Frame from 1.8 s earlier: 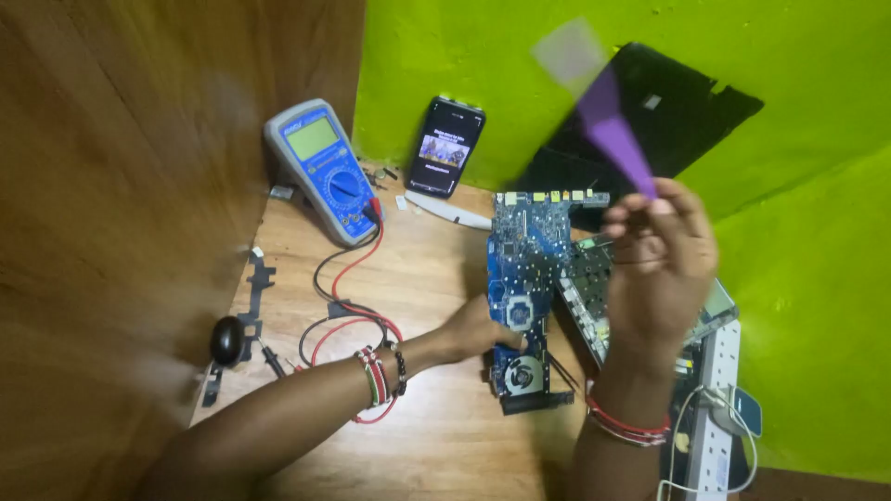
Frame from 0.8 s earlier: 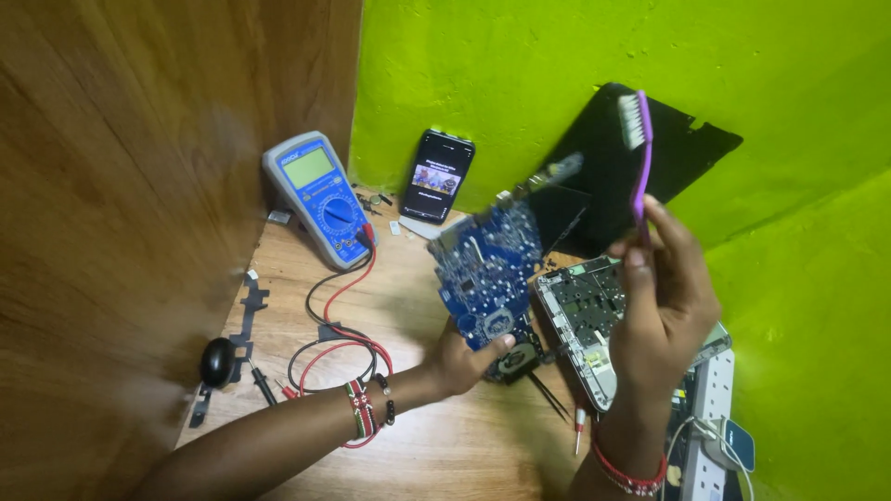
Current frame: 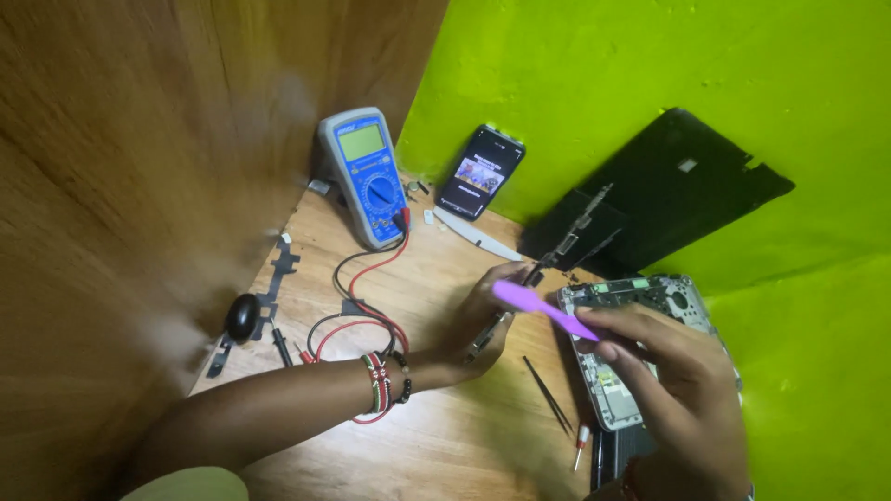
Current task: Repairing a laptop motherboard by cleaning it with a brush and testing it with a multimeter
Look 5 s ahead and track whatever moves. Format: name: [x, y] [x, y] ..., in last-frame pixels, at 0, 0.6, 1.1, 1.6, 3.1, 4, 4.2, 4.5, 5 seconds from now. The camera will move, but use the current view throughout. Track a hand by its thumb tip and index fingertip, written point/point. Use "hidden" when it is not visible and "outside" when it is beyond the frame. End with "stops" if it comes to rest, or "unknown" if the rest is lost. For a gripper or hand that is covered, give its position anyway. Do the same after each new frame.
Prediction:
purple toothbrush: [571, 323] [661, 289] [803, 308] [794, 320] [626, 452] [556, 407] [571, 406] [562, 410] [631, 437]
blue laptop motherboard with fan: [533, 278] [560, 323] [618, 317] [604, 287] [550, 334] [547, 330] [548, 331] [551, 336] [555, 334]
left hand: [505, 310]/[527, 283] [535, 327]/[560, 296] [523, 303]/[503, 263] [508, 281]/[482, 258] [510, 333]/[522, 288] [523, 332]/[523, 290] [518, 327]/[524, 291] [514, 333]/[528, 295] [528, 324]/[529, 297]
right hand: [594, 346]/[576, 319] [606, 310]/[599, 296] [725, 304]/[712, 301] [711, 294]/[716, 310] [611, 485]/[626, 460] [542, 439]/[566, 419] [559, 443]/[583, 422] [551, 444]/[568, 425] [614, 471]/[642, 463]

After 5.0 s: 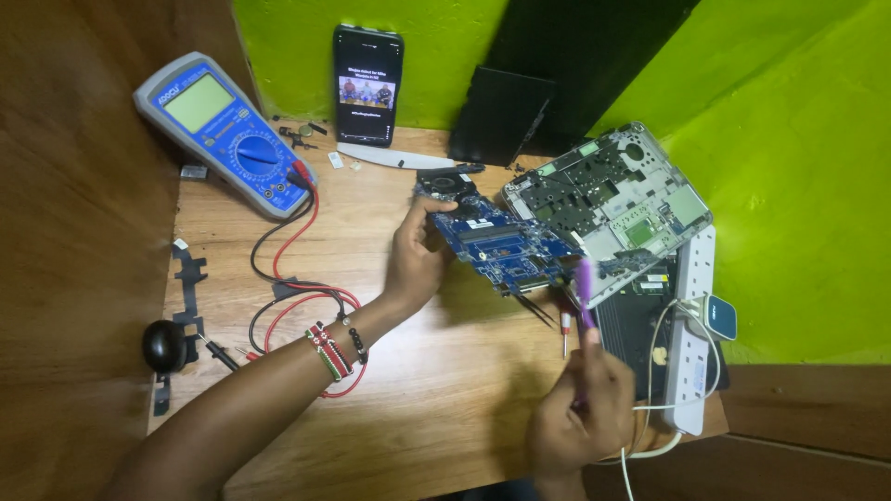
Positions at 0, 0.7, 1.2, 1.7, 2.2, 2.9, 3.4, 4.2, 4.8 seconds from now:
purple toothbrush: [586, 317] [538, 343] [556, 343] [584, 334] [572, 349] [563, 351] [583, 343] [550, 361] [568, 354]
blue laptop motherboard with fan: [493, 238] [494, 239] [498, 243] [497, 243] [498, 245] [499, 252] stops
left hand: [464, 237]/[453, 209] [461, 239]/[453, 210] [462, 238]/[459, 216] [464, 241]/[457, 222] [467, 241]/[457, 222] [465, 239]/[459, 229] stops
right hand: [579, 353]/[598, 341] [538, 374]/[549, 354] [553, 378]/[556, 370] [578, 369]/[595, 352] [567, 381]/[577, 365] [559, 384]/[568, 364] [575, 382]/[585, 361] [545, 395]/[556, 376] [570, 395]/[559, 393]

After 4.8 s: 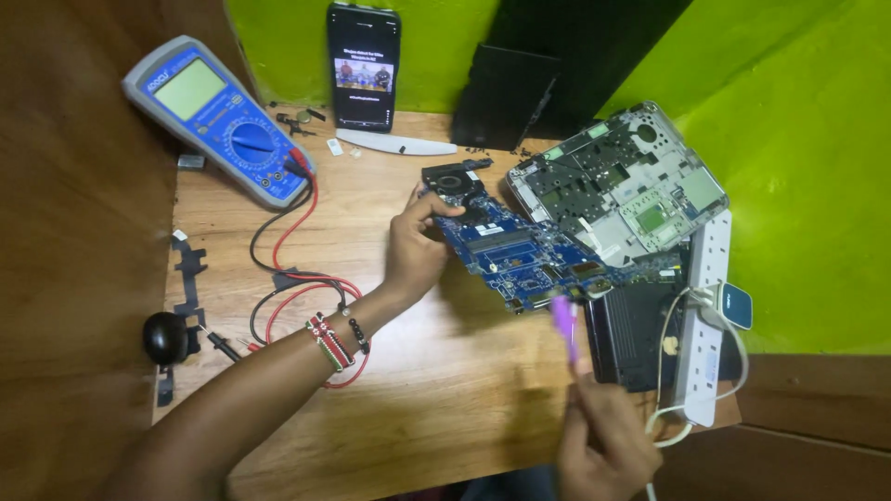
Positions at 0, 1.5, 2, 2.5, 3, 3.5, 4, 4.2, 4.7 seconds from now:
purple toothbrush: [572, 348] [488, 343] [459, 360] stops
blue laptop motherboard with fan: [501, 242] [499, 237] [501, 237] [536, 261] [522, 288] [472, 275] [469, 276] [465, 279] [462, 296]
left hand: [468, 228]/[461, 220] [466, 229]/[457, 212] [472, 236]/[454, 213] [473, 263]/[479, 196] [434, 225]/[428, 180] [450, 235]/[465, 218] [469, 248]/[479, 245] [470, 252]/[488, 243] [493, 270]/[489, 276]
right hand: [576, 389]/[565, 386] [517, 377]/[502, 343] [559, 319]/[544, 288] [612, 308]/[596, 306] [601, 331]/[586, 319] [550, 300]/[557, 341] [531, 322]/[531, 336] [522, 337]/[523, 356] [514, 364]/[524, 405]

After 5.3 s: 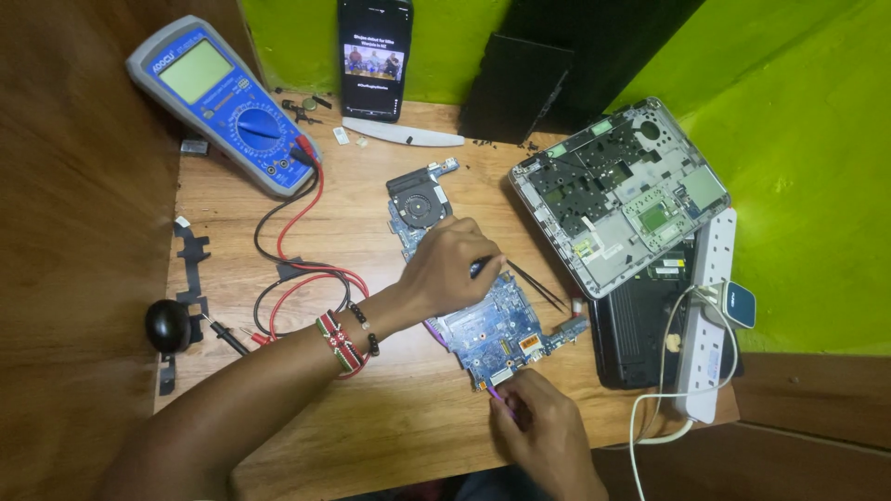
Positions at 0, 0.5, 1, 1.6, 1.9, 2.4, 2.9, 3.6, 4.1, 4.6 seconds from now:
purple toothbrush: [473, 370] [469, 368] [450, 410] [385, 165] [325, 141] [339, 156] stops
blue laptop motherboard with fan: [466, 289] [466, 286] [448, 285] stops
black tweezers: [536, 285] [536, 285] [536, 285] [536, 285] [536, 285] [510, 269] [535, 273] [467, 201] [483, 205] [476, 205]
left hand: [501, 258]/[502, 267] [501, 249]/[500, 262] [498, 252]/[497, 265] [493, 252]/[473, 243] [492, 260]/[475, 256] [494, 259]/[483, 271] [495, 255]/[485, 269] [494, 253]/[474, 264] [494, 225]/[475, 236] unknown
right hand: [497, 401]/[501, 404] [494, 399]/[499, 404] [480, 446]/[481, 451] [428, 187]/[419, 181] [359, 171]/[329, 128] [521, 255]/[516, 249] [532, 291]/[534, 279] [490, 216]/[469, 205] [486, 221]/[479, 210] [481, 217]/[472, 210]

